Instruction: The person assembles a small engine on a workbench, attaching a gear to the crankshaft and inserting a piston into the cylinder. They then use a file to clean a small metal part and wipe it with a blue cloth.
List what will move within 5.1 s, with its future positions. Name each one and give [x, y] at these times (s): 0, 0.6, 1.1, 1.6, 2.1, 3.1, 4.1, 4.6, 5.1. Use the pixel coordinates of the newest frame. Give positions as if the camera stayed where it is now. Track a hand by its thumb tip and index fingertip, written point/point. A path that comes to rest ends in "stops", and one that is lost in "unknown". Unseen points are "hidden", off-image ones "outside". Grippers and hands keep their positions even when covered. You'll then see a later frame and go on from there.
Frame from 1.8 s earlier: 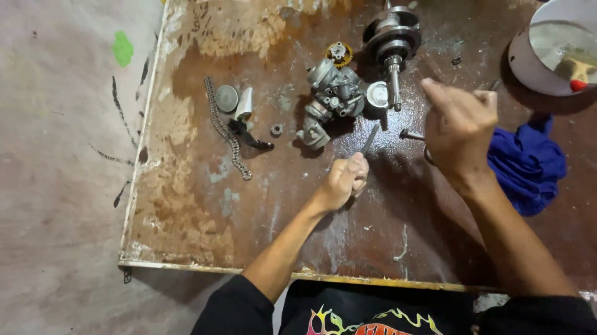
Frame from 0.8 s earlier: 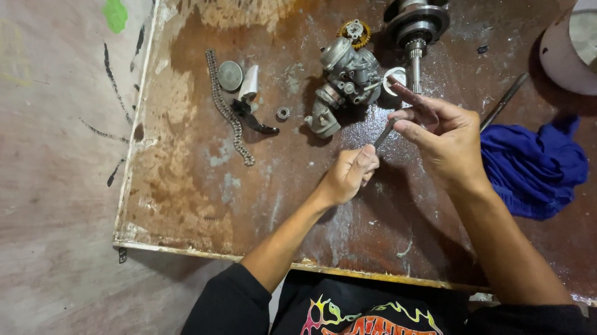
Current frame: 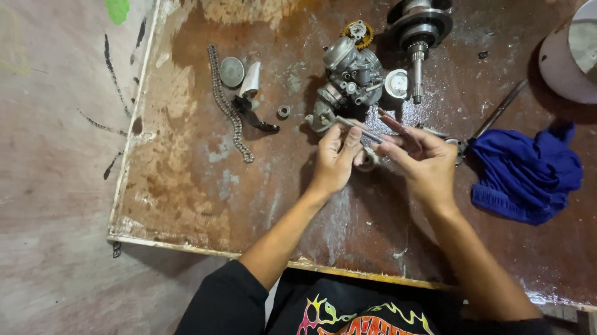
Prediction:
short thin metal rod: [359, 131] [367, 142] [374, 150] [377, 150] [381, 150] [415, 138] [392, 144] [384, 145] [386, 140]
folded reddish-brown sandpaper: [396, 125] [374, 127] [375, 123] [403, 124] [400, 117] [387, 137] [407, 106] [409, 113] [410, 107]
left hand: [356, 133]/[364, 132] [361, 140]/[372, 145] [364, 145]/[367, 145] [377, 150]/[370, 161] [366, 147]/[349, 174] [374, 155]/[371, 170] [371, 146]/[366, 169] [371, 149]/[367, 171] [367, 142]/[367, 167]
right hand: [388, 144]/[391, 126] [386, 148]/[363, 129] [397, 144]/[370, 126] [407, 133]/[396, 127] [398, 140]/[394, 132] [397, 146]/[389, 141] [413, 126]/[408, 112] [409, 122]/[402, 108] [404, 124]/[402, 110]

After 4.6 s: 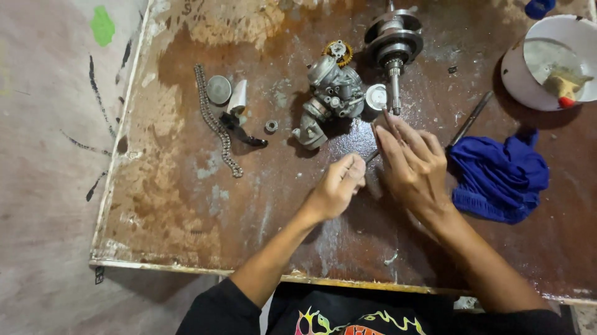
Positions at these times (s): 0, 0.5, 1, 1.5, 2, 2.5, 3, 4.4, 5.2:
short thin metal rod: [372, 157] [374, 153] [394, 151] [377, 149] [387, 150] [367, 142] [383, 152] hidden hidden
long dark metal shaft: [470, 120] [470, 120] [470, 120] [470, 120] [470, 120] [485, 118] [486, 110] [381, 154] [407, 128]
folded reddish-brown sandpaper: [394, 128] [394, 122] [375, 143] [376, 130] [418, 115] hidden hidden [405, 116] [510, 80]
left hand: [360, 162]/[357, 183] [356, 156]/[357, 179] [360, 158]/[363, 179] [355, 155]/[355, 182] [362, 164]/[359, 187] [357, 155]/[353, 157] [369, 164]/[367, 157] [372, 148]/[363, 176] [370, 146]/[359, 169]
right hand: [394, 136]/[387, 123] [390, 138]/[387, 125] [384, 151]/[377, 142] [382, 142]/[373, 133] [421, 118]/[414, 109] [468, 127]/[496, 123] [481, 112]/[493, 100] [409, 120]/[405, 124] [460, 80]/[455, 90]

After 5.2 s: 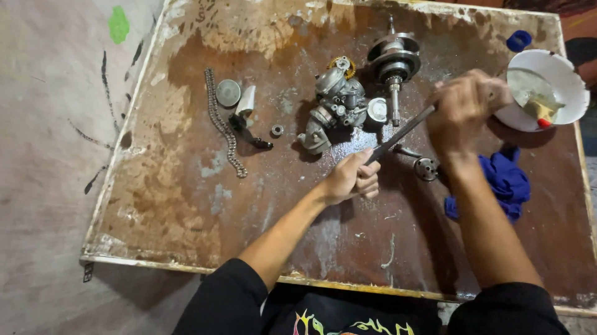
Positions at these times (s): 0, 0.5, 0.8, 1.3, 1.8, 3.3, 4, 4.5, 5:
long dark metal shaft: [403, 132] [387, 124] [388, 124] [393, 125] [402, 132] [441, 120] [390, 132] [400, 146] [392, 147]
folded reddish-brown sandpaper: [490, 93] [395, 141] [403, 142] [395, 145] [381, 139] [433, 125] [372, 144] [419, 122] [416, 118]
left hand: [367, 150]/[356, 172] [379, 160]/[378, 175] [381, 159]/[382, 168] [376, 156]/[377, 169] [381, 159]/[381, 161] [392, 170]/[388, 167] [362, 159]/[376, 171] [365, 161]/[367, 184] [363, 155]/[366, 180]
right hand: [447, 93]/[443, 102] [403, 134]/[394, 134] [404, 140]/[397, 134] [392, 143]/[406, 140] [389, 145]/[377, 140] [435, 127]/[427, 128] [379, 143]/[364, 139] [411, 129]/[399, 125] [406, 128]/[381, 130]

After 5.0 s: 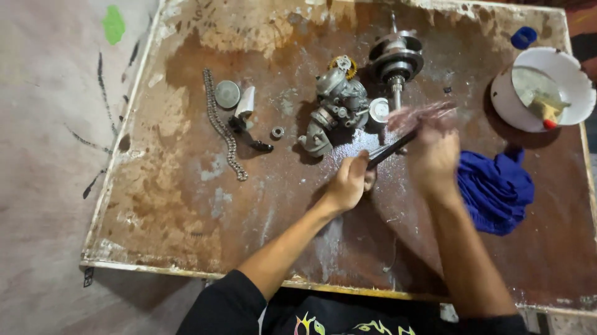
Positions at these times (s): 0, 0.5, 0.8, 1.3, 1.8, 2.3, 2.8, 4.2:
long dark metal shaft: [396, 146] [410, 144] [410, 138] [424, 126] [414, 129] [387, 156] [358, 135] [365, 168]
folded reddish-brown sandpaper: [422, 116] [450, 116] [466, 108] [391, 142] [383, 154] [412, 141] [362, 154] [399, 143]
left hand: [365, 153]/[368, 178] [371, 154]/[376, 179] [369, 158]/[365, 186] [372, 162]/[369, 184] [386, 168]/[387, 171] [357, 154]/[353, 167] [368, 142]/[369, 144] [313, 122]/[306, 111]
right hand: [411, 126]/[385, 128] [463, 123]/[460, 114] [470, 121]/[459, 109] [390, 148]/[380, 147] [388, 154]/[372, 148] [423, 141]/[408, 142] [371, 160]/[366, 150] [402, 149]/[402, 147]

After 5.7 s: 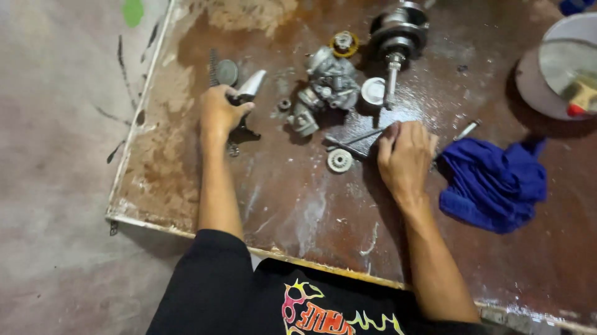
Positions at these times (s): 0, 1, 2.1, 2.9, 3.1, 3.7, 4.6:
folded reddish-brown sandpaper: [392, 132] [428, 127] stops
black metal lever with white end: [239, 99] [355, 133] [377, 135] [380, 137] [384, 138] [381, 147] [397, 158]
blue cloth: [493, 183] [518, 188] [502, 191] [539, 211] [500, 178] [447, 155] [429, 152]
left hand: [254, 109]/[236, 96] [319, 102]/[371, 109] [360, 107]/[385, 120] [373, 117]/[382, 119] [376, 117]/[390, 123] [403, 146]/[384, 135] [396, 155]/[399, 136]
right hand: [391, 137]/[398, 131] [455, 154]/[468, 128] [566, 149]/[533, 165] [534, 214]/[548, 198] [470, 168]/[475, 154] [434, 123]/[428, 130] [418, 154]/[423, 139]

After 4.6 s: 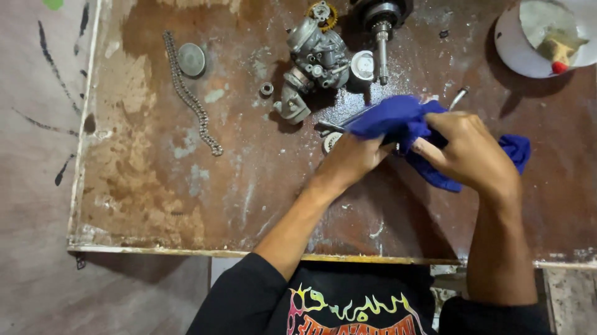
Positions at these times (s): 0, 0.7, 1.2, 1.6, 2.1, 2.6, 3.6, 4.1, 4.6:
black metal lever with white end: [396, 145] [400, 129] [393, 137] [388, 122] [393, 128] [416, 94] [372, 126] [372, 160] [376, 151]
blue cloth: [424, 135] [492, 125] [430, 141] [457, 152] [459, 151] [449, 157] [450, 158] [451, 156] [459, 156]
left hand: [395, 142]/[396, 122] [390, 133]/[392, 118] [396, 145]/[393, 132] [388, 136]/[385, 123] [400, 143]/[394, 125] [377, 119]/[387, 110] [380, 158]/[372, 154] [384, 165]/[378, 162] [382, 168]/[377, 168]
right hand: [418, 139]/[421, 123] [508, 121]/[489, 131] [423, 151]/[406, 139] [513, 136]/[499, 126] [426, 127]/[417, 120] [432, 121]/[412, 132] [427, 138]/[419, 135] [404, 116]/[386, 107] [420, 111]/[397, 107]

